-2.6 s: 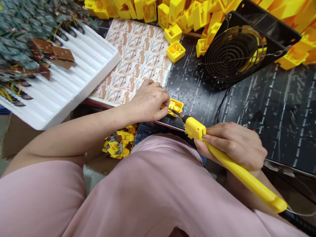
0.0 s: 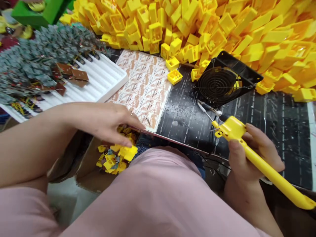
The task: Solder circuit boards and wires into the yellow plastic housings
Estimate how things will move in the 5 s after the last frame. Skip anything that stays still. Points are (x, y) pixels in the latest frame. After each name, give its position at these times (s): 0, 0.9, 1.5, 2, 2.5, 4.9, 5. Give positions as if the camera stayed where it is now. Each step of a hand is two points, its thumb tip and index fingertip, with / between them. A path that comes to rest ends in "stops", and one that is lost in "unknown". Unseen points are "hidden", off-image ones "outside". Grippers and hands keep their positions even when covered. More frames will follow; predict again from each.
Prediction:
yellow soldering gun: (249, 153) (201, 132) (187, 118) (186, 119) (195, 121) (239, 141) (233, 145)
yellow plastic housing: (174, 76) (174, 76) (178, 122) (177, 122) (177, 121) (179, 127) (179, 127)
yellow plastic housing: (172, 63) (153, 103) (155, 113) (163, 116) (165, 126) stops
right hand: (225, 137)/(251, 126) (183, 133)/(182, 125) (172, 130)/(180, 115) (174, 128)/(178, 114) (177, 130)/(183, 113) (241, 130)/(233, 122) (223, 133)/(225, 122)

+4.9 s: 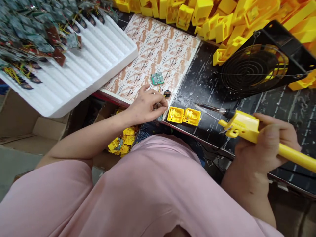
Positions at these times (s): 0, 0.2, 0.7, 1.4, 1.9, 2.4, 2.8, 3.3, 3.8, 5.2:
yellow soldering gun: (264, 140) (258, 144) (251, 143) (222, 153) (244, 151) (242, 152) (231, 152) (230, 152) (242, 141) (256, 143)
yellow plastic housing: (175, 115) (175, 115) (175, 115) (175, 115) (175, 115) (175, 115) (175, 115) (175, 115) (177, 115) (171, 122)
small green circuit board with wires: (157, 79) (157, 79) (157, 79) (157, 79) (157, 79) (157, 79) (157, 79) (157, 79) (157, 79) (154, 92)
small green circuit board with wires: (157, 107) (158, 109) (162, 118) (162, 118) (162, 119) hidden hidden hidden hidden (158, 118)
left hand: (165, 108)/(164, 110) (165, 109)/(164, 110) (167, 108)/(166, 111) (168, 108)/(165, 110) (169, 108)/(166, 110) (167, 114)/(164, 115) (167, 115)/(164, 116) (167, 115)/(163, 116) (166, 116)/(163, 117) (164, 96)/(165, 97)
right hand: (271, 128)/(260, 118) (247, 129)/(253, 117) (239, 131)/(247, 118) (200, 137)/(206, 143) (217, 137)/(229, 137) (217, 141)/(232, 130) (210, 144)/(212, 146) (209, 148)/(216, 150) (218, 129)/(219, 116) (235, 140)/(267, 103)

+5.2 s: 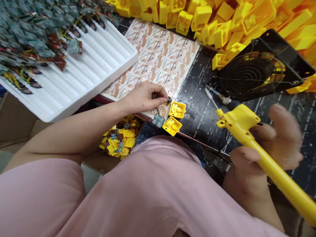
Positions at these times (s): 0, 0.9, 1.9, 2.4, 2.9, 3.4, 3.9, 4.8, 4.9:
yellow soldering gun: (257, 150) (219, 148) (232, 152) (227, 151) (247, 149) (279, 159) outside outside outside
black square fan: (259, 69) (259, 69) (259, 69) (259, 69) (259, 69) (259, 69) (259, 69) (312, 138) (308, 140)
left hand: (165, 100)/(166, 101) (170, 103)/(169, 103) (169, 111)/(166, 112) (168, 110)/(166, 111) (168, 110)/(166, 111) (178, 130)/(188, 115) (153, 107)/(152, 108) outside outside/(315, 80)
right hand: (236, 147)/(267, 110) (196, 132)/(204, 137) (206, 142)/(215, 141) (203, 145)/(211, 146) (216, 137)/(245, 127) (260, 138)/(291, 135) outside (300, 160)/outside (299, 160)/outside

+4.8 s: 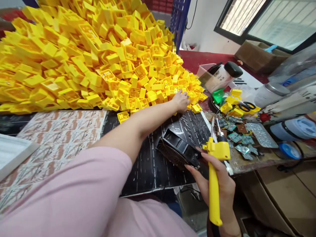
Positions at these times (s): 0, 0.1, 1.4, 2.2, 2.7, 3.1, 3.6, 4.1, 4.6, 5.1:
yellow soldering gun: (214, 170) (215, 172) (214, 172) (183, 130) (146, 136) (138, 179) (138, 172) (127, 176) (123, 181) (115, 182)
black square fan: (179, 150) (179, 152) (178, 152) (159, 126) (132, 121) stops
yellow plastic housing: hidden hidden (118, 162) (118, 162) (118, 162) (123, 173) (124, 174) (115, 183) (112, 190) (111, 190)
yellow plastic housing: hidden hidden (115, 152) (115, 152) (115, 152) (112, 175) (99, 189) (79, 206) (79, 206) (89, 198)
yellow plastic housing: hidden hidden hidden hidden hidden hidden (77, 174) (79, 174) (84, 192) (53, 216)
yellow plastic housing: hidden hidden hidden hidden hidden (11, 195) (11, 195) (11, 195) (11, 195) (31, 208)
bunch of yellow plastic housings: (175, 94) (176, 95) (113, 104) (82, 126) (64, 131) (69, 136) stops
left hand: (188, 108)/(186, 104) (188, 108)/(185, 104) (144, 108)/(141, 108) (121, 141)/(124, 133) (94, 146)/(100, 130) (102, 172)/(109, 161) (99, 190)/(107, 168) (83, 180)/(79, 162) (82, 193)/(85, 169) (42, 202)/(61, 165)
right hand: (190, 166)/(201, 154) (190, 166)/(202, 154) (189, 165)/(203, 152) (162, 134)/(174, 123) (127, 149)/(135, 130) (131, 179)/(123, 175) (127, 181)/(125, 169) (122, 186)/(114, 176) (112, 198)/(107, 177) (112, 187)/(98, 182)

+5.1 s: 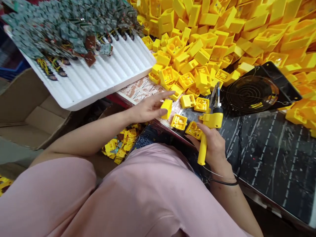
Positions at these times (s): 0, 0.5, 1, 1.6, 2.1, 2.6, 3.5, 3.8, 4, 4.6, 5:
yellow soldering gun: (206, 133) (211, 136) (217, 139) (227, 141) (185, 113) (190, 116) (232, 140) (256, 154) (229, 158) (212, 159) (217, 160)
yellow plastic housing: (167, 109) (164, 115) (174, 117) stops
small green circuit board with wires: hidden hidden hidden (87, 10) (166, 115) (167, 114) hidden hidden hidden hidden hidden
left hand: (166, 109)/(173, 92) (165, 122)/(172, 108) (114, 35)/(98, 37) outside (162, 108)/(165, 110) (173, 106)/(173, 107) (164, 109)/(165, 111) (165, 114)/(165, 115) (165, 114)/(165, 116) (169, 115)/(165, 117) (170, 115)/(166, 117)
right hand: (191, 133)/(196, 123) (194, 135)/(201, 121) (198, 132)/(214, 120) (203, 132)/(217, 122) (172, 119)/(173, 107) (176, 121)/(179, 109) unknown

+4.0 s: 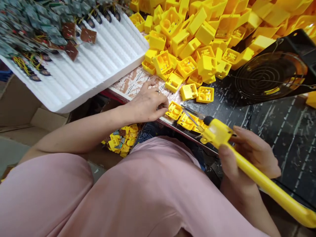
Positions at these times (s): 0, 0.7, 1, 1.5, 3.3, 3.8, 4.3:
yellow soldering gun: (237, 158) (217, 159) (222, 160) (236, 157) hidden hidden (235, 125)
left hand: (165, 109)/(164, 111) (168, 109)/(164, 112) (170, 110)/(165, 112) (163, 110)/(166, 101) (113, 51)/(119, 52) outside (213, 109)/(209, 111)
right hand: (219, 142)/(240, 129) (195, 141)/(202, 146) (203, 144)/(208, 147) (210, 140)/(237, 129) unknown

